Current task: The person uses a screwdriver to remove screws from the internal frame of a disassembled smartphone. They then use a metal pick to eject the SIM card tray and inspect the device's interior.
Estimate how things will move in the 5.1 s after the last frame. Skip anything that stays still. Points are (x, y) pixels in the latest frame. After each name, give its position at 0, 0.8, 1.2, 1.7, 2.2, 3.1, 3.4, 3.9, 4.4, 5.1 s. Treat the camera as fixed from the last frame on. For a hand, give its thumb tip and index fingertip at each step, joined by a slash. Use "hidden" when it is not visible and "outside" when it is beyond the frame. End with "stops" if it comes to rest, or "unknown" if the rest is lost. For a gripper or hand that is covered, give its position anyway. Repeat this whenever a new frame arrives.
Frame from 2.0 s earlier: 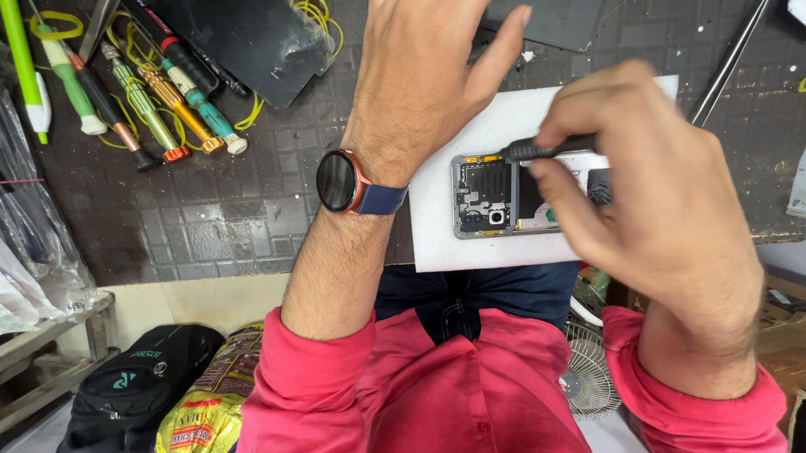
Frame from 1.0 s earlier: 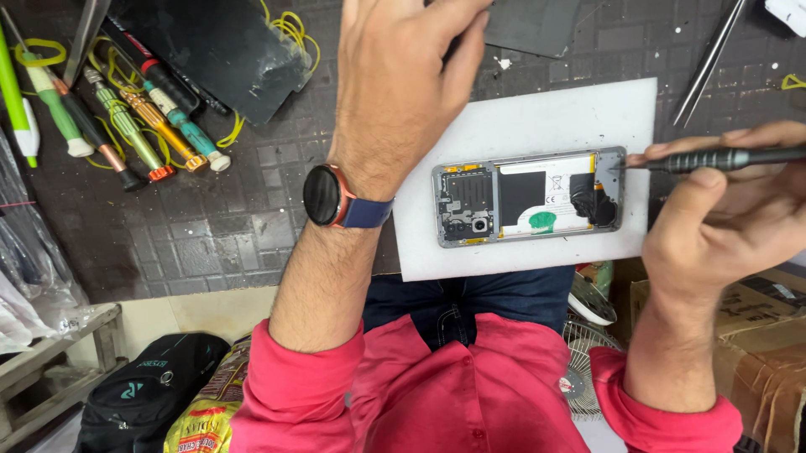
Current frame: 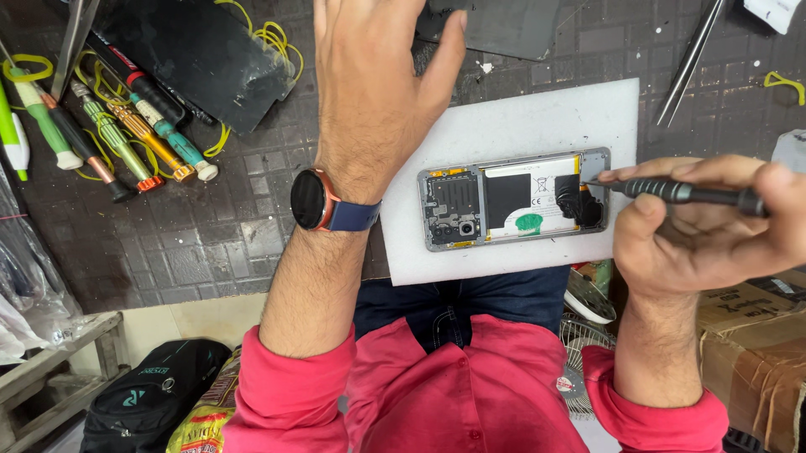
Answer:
dark gray precision screwdriver: (683, 193) (667, 187) (670, 184) (668, 192) (643, 199) (632, 186) (641, 182) (633, 192) (626, 189) (645, 181)
left hand: (452, 25)/outside (469, 28)/(460, 3) (463, 31)/(460, 8) (469, 30)/(466, 9) (477, 40)/(472, 28) (470, 34)/(468, 21) (466, 32)/(466, 19) (466, 33)/(463, 19) stops
right hand: (634, 190)/(733, 183) (631, 189)/(676, 178) (634, 203)/(676, 179) (650, 205)/(675, 185) (639, 208)/(663, 201) (601, 207)/(670, 189) (620, 194)/(674, 191) (615, 203)/(665, 189) (636, 209)/(648, 196) (626, 193)/(664, 171)

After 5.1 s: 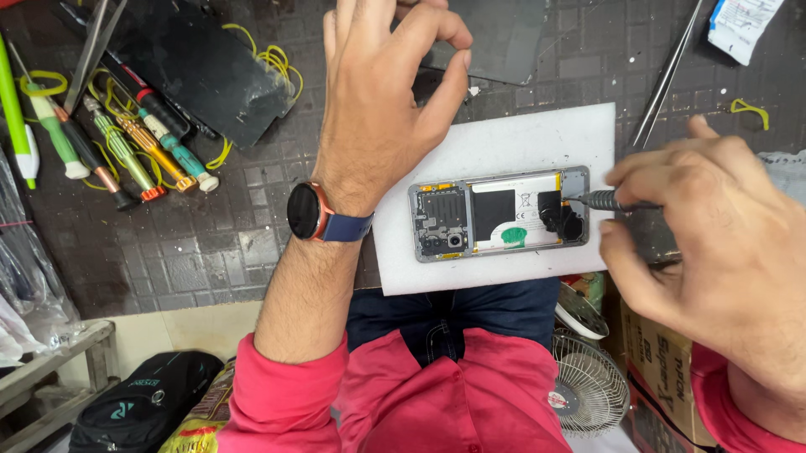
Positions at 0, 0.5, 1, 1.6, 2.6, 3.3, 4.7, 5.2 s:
dark gray precision screwdriver: (623, 203) (619, 211) (620, 204) (621, 209) (642, 204) (675, 192) (587, 199) (543, 38)
left hand: (461, 63)/(452, 49) (467, 62)/(459, 46) (463, 66)/(454, 50) (464, 64)/(455, 48) (467, 66)/(459, 50) (515, 132)/(495, 97) (513, 157)/(509, 128) (458, 68)/(458, 52)
right hand: (606, 214)/(639, 195) (619, 213)/(641, 201) (614, 216)/(640, 195) (620, 223)/(640, 207) (611, 213)/(644, 180) (635, 205)/(696, 168) (571, 207)/(595, 191) (522, 47)/(535, 32)

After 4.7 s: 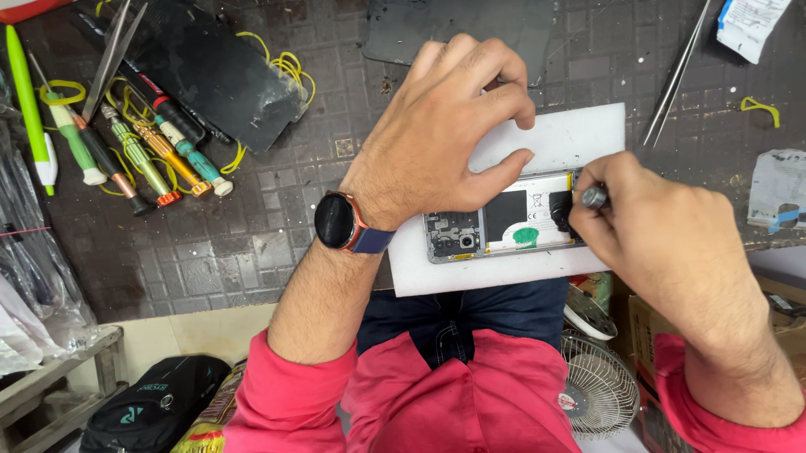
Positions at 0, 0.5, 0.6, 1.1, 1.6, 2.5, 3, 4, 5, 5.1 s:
dark gray precision screwdriver: (592, 198) (547, 39) (544, 28) (716, 132) (690, 179) (668, 201) (652, 212) (675, 195) (696, 206) (690, 206)
left hand: (519, 156)/(515, 127) (464, 69)/(464, 54) (461, 65)/(459, 51) (466, 67)/(465, 58) (465, 72)/(466, 62) (470, 71)/(468, 65) (475, 68)/(471, 57) (479, 80)/(476, 72) (490, 74)/(495, 53) (488, 73)/(493, 51)
right hand: (576, 206)/(600, 189) (526, 48)/(539, 33) (522, 38)/(536, 25) (695, 133)/(706, 105) (674, 173)/(685, 165) (632, 188)/(700, 179) (615, 209)/(673, 204) (645, 211)/(684, 175) (693, 237)/(709, 192) (662, 222)/(698, 185)

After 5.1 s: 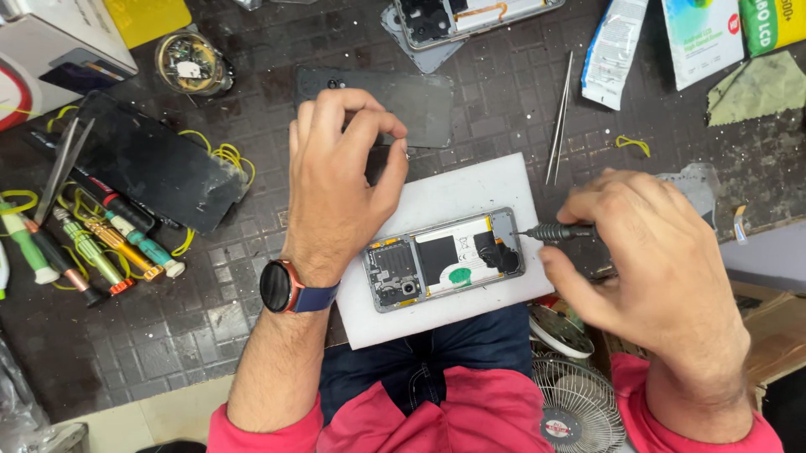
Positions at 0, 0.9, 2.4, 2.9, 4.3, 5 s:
dark gray precision screwdriver: (576, 232) (580, 213) (582, 215) (560, 211) (541, 212) (564, 201)
left hand: (397, 148)/(396, 132) (441, 188)/(429, 160) (390, 119)/(382, 101) (388, 121)/(373, 93) (386, 113)/(371, 110) (390, 118)/(378, 114)
right hand: (561, 247)/(575, 214) (564, 225)/(598, 190) (560, 216)/(619, 190) (532, 211)/(567, 186) (547, 219)/(552, 203) (536, 208)/(564, 186)

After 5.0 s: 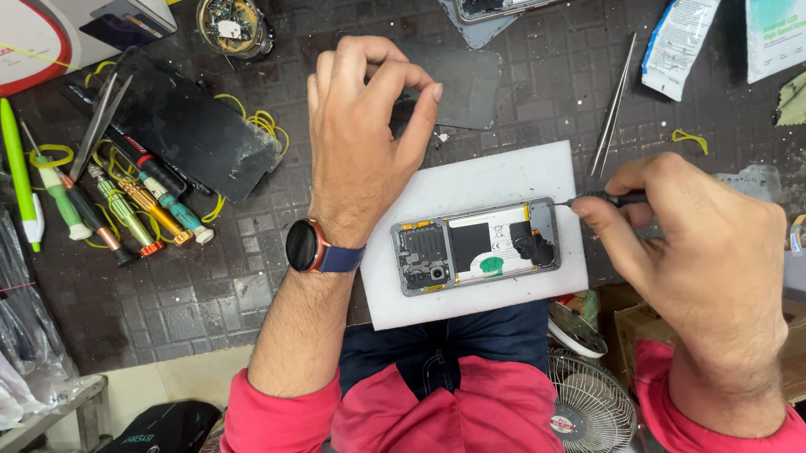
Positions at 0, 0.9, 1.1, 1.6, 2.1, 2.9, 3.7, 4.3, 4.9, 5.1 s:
dark gray precision screwdriver: (620, 199) (617, 200) (618, 199) (628, 196) (620, 163) (642, 179) (615, 215) (593, 204) stops
left hand: (435, 94)/(422, 89) (435, 93)/(422, 88) (438, 94)/(425, 88) (456, 105)/(439, 86) (510, 187)/(500, 156) (439, 99)/(443, 85) (430, 100)/(417, 65) (431, 100)/(415, 68) (437, 109)/(427, 82) (438, 111)/(430, 81)
right hand: (585, 203)/(622, 182) (599, 204)/(624, 183) (602, 217)/(628, 180) (609, 193)/(649, 179) (619, 160)/(666, 146) (616, 186)/(695, 151) (575, 213)/(652, 197) (592, 214)/(596, 190) (579, 212)/(597, 188) (587, 222)/(600, 186)

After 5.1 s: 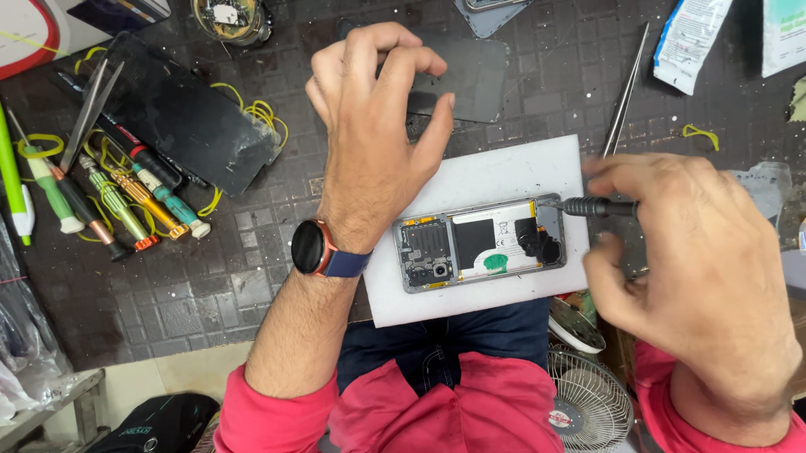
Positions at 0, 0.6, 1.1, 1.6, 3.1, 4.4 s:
dark gray precision screwdriver: (615, 208) (621, 202) (646, 180) (648, 163) (609, 250) (616, 245)
left hand: (447, 103)/(439, 71) (449, 102)/(440, 74) (509, 180)/(506, 133) (509, 168)/(498, 156) (435, 89)/(434, 49) (440, 91)/(440, 58)
right hand: (601, 224)/(618, 187) (599, 214)/(616, 174) (626, 186)/(675, 144) (636, 179)/(702, 144) (604, 260)/(629, 248) (619, 272)/(641, 237)

